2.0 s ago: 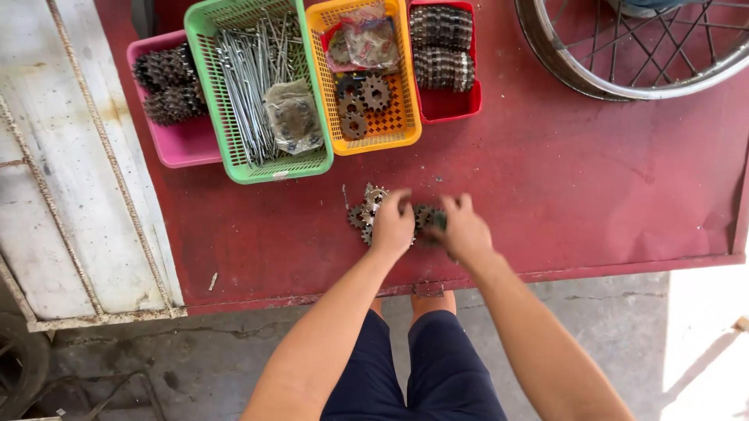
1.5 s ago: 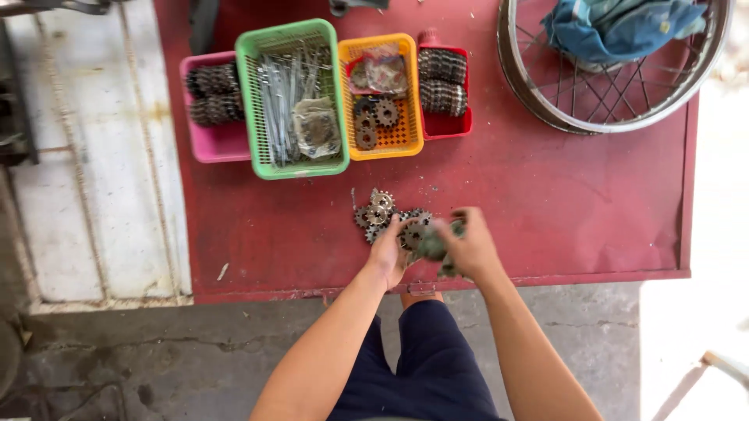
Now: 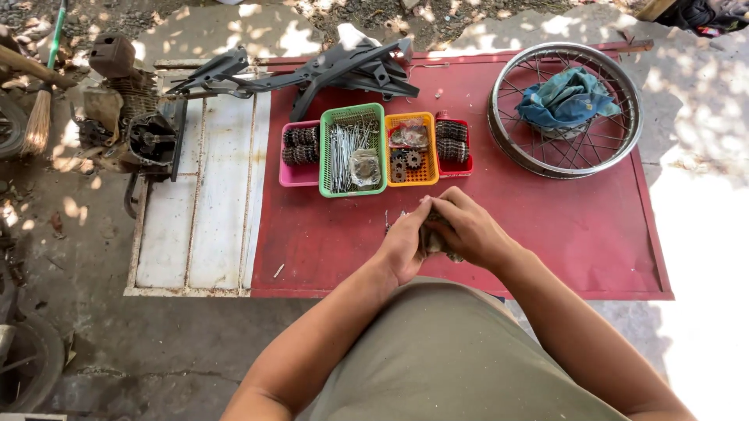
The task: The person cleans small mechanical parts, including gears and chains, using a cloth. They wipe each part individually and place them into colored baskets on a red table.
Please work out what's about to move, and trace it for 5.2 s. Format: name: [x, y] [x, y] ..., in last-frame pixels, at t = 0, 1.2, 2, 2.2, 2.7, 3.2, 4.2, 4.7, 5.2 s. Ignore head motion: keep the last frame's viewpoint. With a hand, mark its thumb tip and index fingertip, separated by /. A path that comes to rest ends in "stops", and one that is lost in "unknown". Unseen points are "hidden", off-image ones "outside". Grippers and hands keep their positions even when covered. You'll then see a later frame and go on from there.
olive green cloth: [438, 237] [475, 255] [502, 228] [453, 230] [431, 244] [420, 218] [427, 239] [461, 228] [435, 208]
dark steel sprocket: hidden [455, 256] [462, 234] [441, 244] hidden hidden hidden hidden hidden
left hand: [424, 202]/[439, 219] [466, 233]/[461, 246] [449, 231]/[455, 226] [443, 212]/[456, 228] [405, 197]/[433, 213] [389, 156]/[440, 157] [410, 196]/[436, 223] [425, 196]/[458, 204] [406, 189]/[434, 190]
right hand: [433, 225]/[426, 198] [483, 205]/[466, 210] [519, 173]/[496, 188] [443, 205]/[453, 207] [430, 193]/[419, 182] [399, 153]/[425, 191] [425, 264]/[418, 240] [464, 252]/[452, 231] [435, 234]/[423, 215]

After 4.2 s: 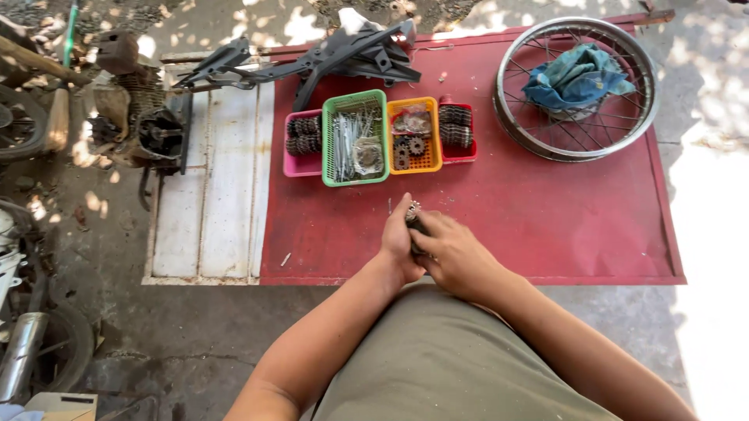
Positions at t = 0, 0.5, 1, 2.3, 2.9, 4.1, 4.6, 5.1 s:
olive green cloth: [417, 234] [451, 223] [425, 203] [435, 147] [469, 164] [471, 179] [472, 216] [470, 197]
dark steel sprocket: hidden hidden hidden [419, 158] [409, 158] [438, 179] [456, 202] [452, 171]
left hand: [400, 191]/[426, 218] [417, 191]/[450, 198] [397, 184]/[425, 185] [404, 140]/[437, 144] [436, 169]/[426, 142] [476, 181]/[462, 193] [464, 225]/[466, 209] [450, 191]/[453, 185]
right hand: [414, 259]/[407, 235] [453, 247]/[442, 226] [425, 229]/[413, 210] [440, 165]/[431, 148] [475, 168]/[474, 148] [473, 202]/[465, 173] [470, 208]/[469, 205] [462, 197]/[461, 187]

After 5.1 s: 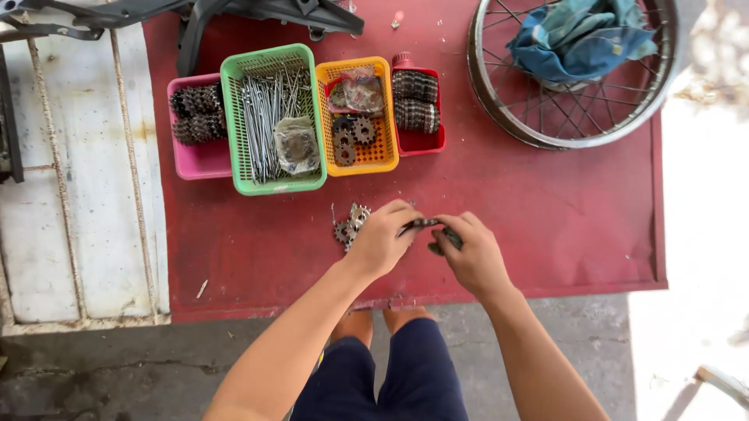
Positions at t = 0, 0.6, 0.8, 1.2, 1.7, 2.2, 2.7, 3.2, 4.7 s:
olive green cloth: [446, 240] [469, 147] [468, 153] [460, 150] [441, 157] [417, 231] [404, 240] [424, 295] [435, 343]
dark steel sprocket: [423, 223] [412, 127] [412, 132] [408, 134] [406, 132] [406, 132] hidden hidden hidden
brownish steel sprocket: hidden [397, 219] [397, 219] [397, 219] [397, 219] [397, 219] [387, 227] [401, 287] outside
left hand: [418, 231]/[422, 222] [396, 131]/[399, 128] [394, 135]/[398, 127] [395, 142]/[390, 111] [399, 140]/[394, 106] [372, 186]/[366, 175] [395, 238]/[386, 221] [388, 249]/[421, 262] [353, 268]/[421, 279]
right hand: [435, 240]/[434, 222] [422, 137]/[423, 130] [423, 141]/[425, 141] [422, 134]/[422, 128] [435, 156]/[442, 149] [414, 235]/[409, 219] [397, 245]/[405, 225] [429, 302]/[426, 273] [444, 337]/[412, 297]

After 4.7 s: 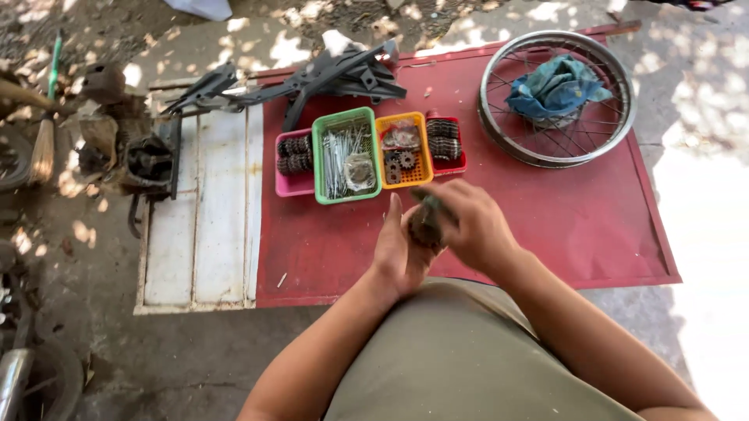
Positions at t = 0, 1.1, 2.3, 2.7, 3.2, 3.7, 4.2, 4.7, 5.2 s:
olive green cloth: [432, 214] [404, 223] [410, 221] [403, 230] [421, 221] [416, 238] [430, 228] [434, 225] [432, 243]
brownish steel sprocket: [421, 229] [394, 231] [403, 229] [405, 216] [413, 232] [413, 217] [418, 227] [412, 227] hidden
left hand: [391, 198]/[428, 208] [387, 187]/[404, 200] [397, 188]/[420, 184] [390, 183]/[429, 175] [376, 193]/[430, 184] [378, 179]/[437, 175] [384, 184]/[441, 183] [403, 194]/[425, 184] [412, 214]/[419, 224]
right hand: [437, 212]/[419, 185] [412, 239]/[406, 204] [410, 230]/[408, 213] [408, 240]/[392, 221] [429, 216]/[414, 199] [422, 237]/[407, 224] [435, 221]/[424, 206] [422, 238]/[432, 202] [426, 255]/[420, 236]

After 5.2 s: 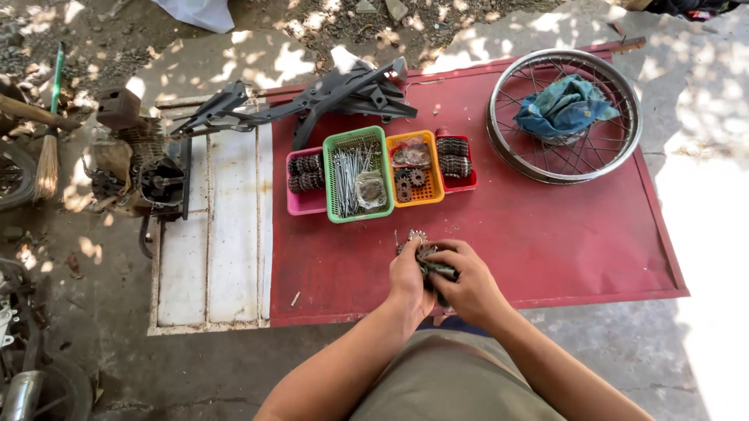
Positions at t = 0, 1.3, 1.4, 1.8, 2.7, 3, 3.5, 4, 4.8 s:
olive green cloth: [437, 265] [466, 237] [463, 251] [472, 233] [482, 226] [499, 216] [493, 234] [491, 231] [486, 257]
brownish steel sprocket: hidden [452, 236] [450, 230] [449, 223] [455, 211] [462, 217] hidden hidden hidden
left hand: [416, 237]/[423, 246] [445, 218]/[455, 212] [443, 216]/[452, 208] [438, 212]/[447, 203] [440, 211]/[448, 194] [467, 223]/[461, 194] [479, 235]/[484, 222] [469, 233]/[475, 228] [474, 240]/[479, 236]
right hand: [431, 277]/[424, 258] [469, 230]/[458, 214] [466, 251]/[457, 229] [474, 224]/[466, 210] [478, 219]/[468, 197] [505, 202]/[498, 184] [491, 230]/[478, 212] [488, 236]/[471, 217] [482, 236]/[471, 213]

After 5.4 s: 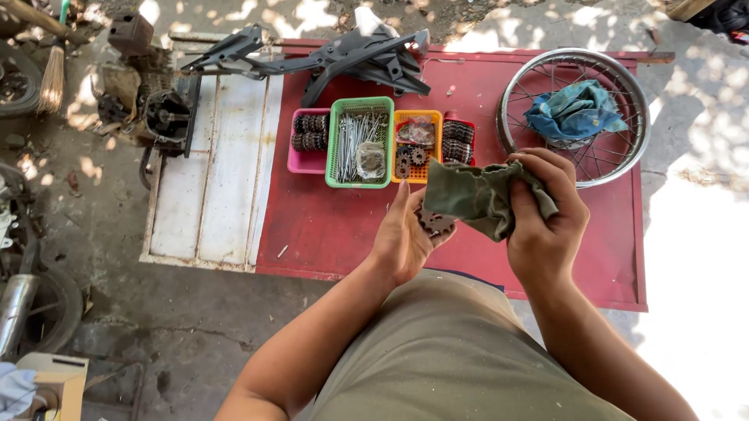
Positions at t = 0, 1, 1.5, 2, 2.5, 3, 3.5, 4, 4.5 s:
olive green cloth: [482, 195] [418, 198] [458, 225] [475, 186] [453, 176] [450, 180] [449, 177] [423, 247] [417, 234]
brownish steel sprocket: [434, 218] [410, 201] [414, 194] [455, 169] [441, 161] [438, 166] [440, 165] [431, 158] [431, 158]
left hand: [401, 179]/[438, 181] [390, 176]/[424, 169] [419, 202]/[420, 179] [450, 185]/[450, 178] [434, 170]/[434, 166] [432, 174]/[430, 166] [435, 173]/[433, 153] [405, 235]/[404, 227] [402, 220]/[406, 231]
right hand: [513, 181]/[513, 156] [440, 212]/[415, 188] [450, 214]/[440, 212] [468, 182]/[467, 177] [448, 173]/[450, 167] [451, 176]/[449, 172] [443, 177]/[450, 170] [421, 254]/[426, 233] [406, 239]/[415, 227]

